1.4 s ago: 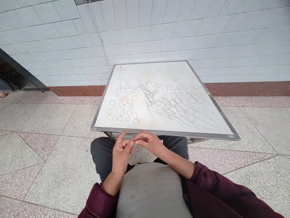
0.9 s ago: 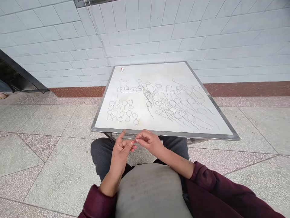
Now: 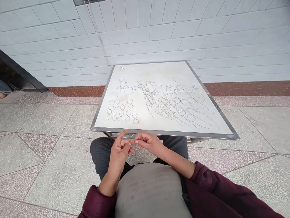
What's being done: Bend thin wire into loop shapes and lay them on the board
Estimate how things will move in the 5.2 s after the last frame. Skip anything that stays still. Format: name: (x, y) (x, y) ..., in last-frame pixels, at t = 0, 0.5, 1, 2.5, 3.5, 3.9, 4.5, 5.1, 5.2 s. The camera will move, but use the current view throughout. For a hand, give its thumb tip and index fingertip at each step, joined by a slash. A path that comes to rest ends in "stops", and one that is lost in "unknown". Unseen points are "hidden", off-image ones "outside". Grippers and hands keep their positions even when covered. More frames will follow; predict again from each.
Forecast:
left hand: (132, 141)/(127, 131) (133, 140)/(128, 131) (135, 142)/(132, 132) (133, 143)/(130, 135) (135, 140)/(130, 133) (135, 141)/(129, 132) (139, 146)/(132, 131) (134, 141)/(127, 131) (133, 141)/(125, 130)
right hand: (135, 142)/(136, 143) (136, 141)/(136, 143) (139, 135)/(140, 138) (139, 136)/(136, 140) (136, 137)/(136, 141) (136, 139)/(135, 137) (137, 136)/(137, 139) (140, 133)/(138, 136) (138, 137)/(137, 138)

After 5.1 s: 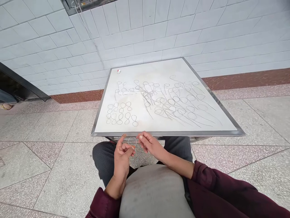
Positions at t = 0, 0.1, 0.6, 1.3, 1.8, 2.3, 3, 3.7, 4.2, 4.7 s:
thin wire bent into a figure-eight: (136, 144) (135, 144) (136, 145) (136, 120) (133, 106) stops
left hand: (133, 146)/(126, 135) (132, 145)/(124, 135) (134, 145)/(126, 135) (123, 133)/(119, 126) (99, 149)/(97, 145) (100, 148)/(99, 144) (119, 141)/(119, 135) unknown
right hand: (139, 137)/(137, 139) (137, 142)/(137, 142) (135, 142)/(137, 142) (138, 118)/(139, 120) (134, 104)/(135, 106) (135, 104)/(135, 105) (148, 120)/(144, 120) (148, 120)/(144, 120) (150, 118)/(146, 117) (151, 115)/(151, 116)

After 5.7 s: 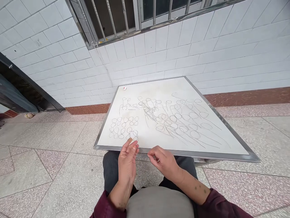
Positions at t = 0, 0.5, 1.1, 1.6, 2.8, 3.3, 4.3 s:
thin wire with a looped end: (140, 150) (139, 145) (143, 148) (141, 150) (132, 156) (129, 157) (132, 160)
left hand: (134, 146)/(131, 139) (137, 152)/(134, 142) (138, 154)/(136, 143) (137, 156)/(134, 143) (131, 152)/(126, 143) (128, 153)/(120, 144) (129, 161)/(123, 148)
right hand: (152, 154)/(150, 157) (145, 153)/(144, 149) (145, 149)/(145, 152) (142, 151)/(142, 154) (137, 172)/(131, 174) (136, 177)/(131, 171) (133, 163)/(137, 169)

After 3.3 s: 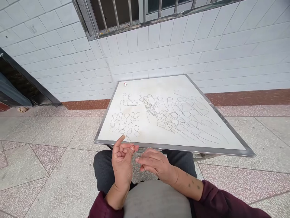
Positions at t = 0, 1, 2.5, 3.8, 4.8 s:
thin wire with a looped end: (134, 150) (136, 152) (138, 151) (141, 148) (143, 150)
left hand: (132, 146)/(124, 137) (134, 153)/(128, 141) (135, 149)/(129, 141) (139, 148)/(134, 142) (141, 150)/(136, 142)
right hand: (142, 168)/(136, 163) (138, 155)/(142, 161) (143, 153)/(138, 146) (147, 151)/(140, 144) (147, 150)/(140, 147)

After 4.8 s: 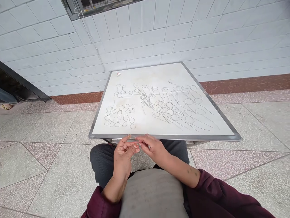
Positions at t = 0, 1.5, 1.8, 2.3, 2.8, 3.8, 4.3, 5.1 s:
thin wire with a looped end: (138, 144) (140, 146) (140, 148) (139, 148) (139, 148) (136, 151) stops
left hand: (136, 144)/(131, 136) (140, 147)/(131, 133) (141, 149)/(133, 135) (143, 153)/(132, 136) (143, 153)/(134, 136) (134, 152)/(125, 139) (138, 152)/(130, 140) (137, 152)/(135, 144)
right hand: (142, 143)/(135, 140) (141, 139)/(141, 144) (140, 143)/(140, 145) (139, 145)/(136, 145) (140, 142)/(138, 145) (139, 152)/(135, 151) (138, 150)/(137, 150) (137, 152)/(138, 153)

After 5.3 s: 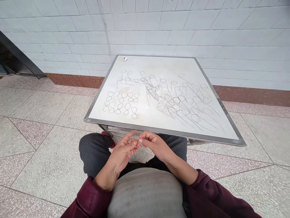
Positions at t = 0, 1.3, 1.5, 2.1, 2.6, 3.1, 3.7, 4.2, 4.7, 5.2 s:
thin wire with a looped end: (138, 141) (145, 132) (144, 132) (140, 138) (140, 138) (141, 139) (141, 138) (139, 140) stops
left hand: (137, 141)/(137, 132) (138, 141)/(135, 128) (138, 141)/(133, 127) (137, 140)/(133, 127) (137, 138)/(134, 128) (140, 140)/(135, 128) (141, 141)/(133, 126) (138, 140)/(130, 128) stops
right hand: (139, 140)/(139, 142) (144, 133)/(144, 134) (144, 133)/(144, 135) (142, 137)/(142, 139) (142, 137)/(141, 138) (142, 134)/(141, 137) (141, 136)/(141, 139) (140, 138)/(137, 141) (139, 139)/(137, 140) (139, 138)/(141, 136)

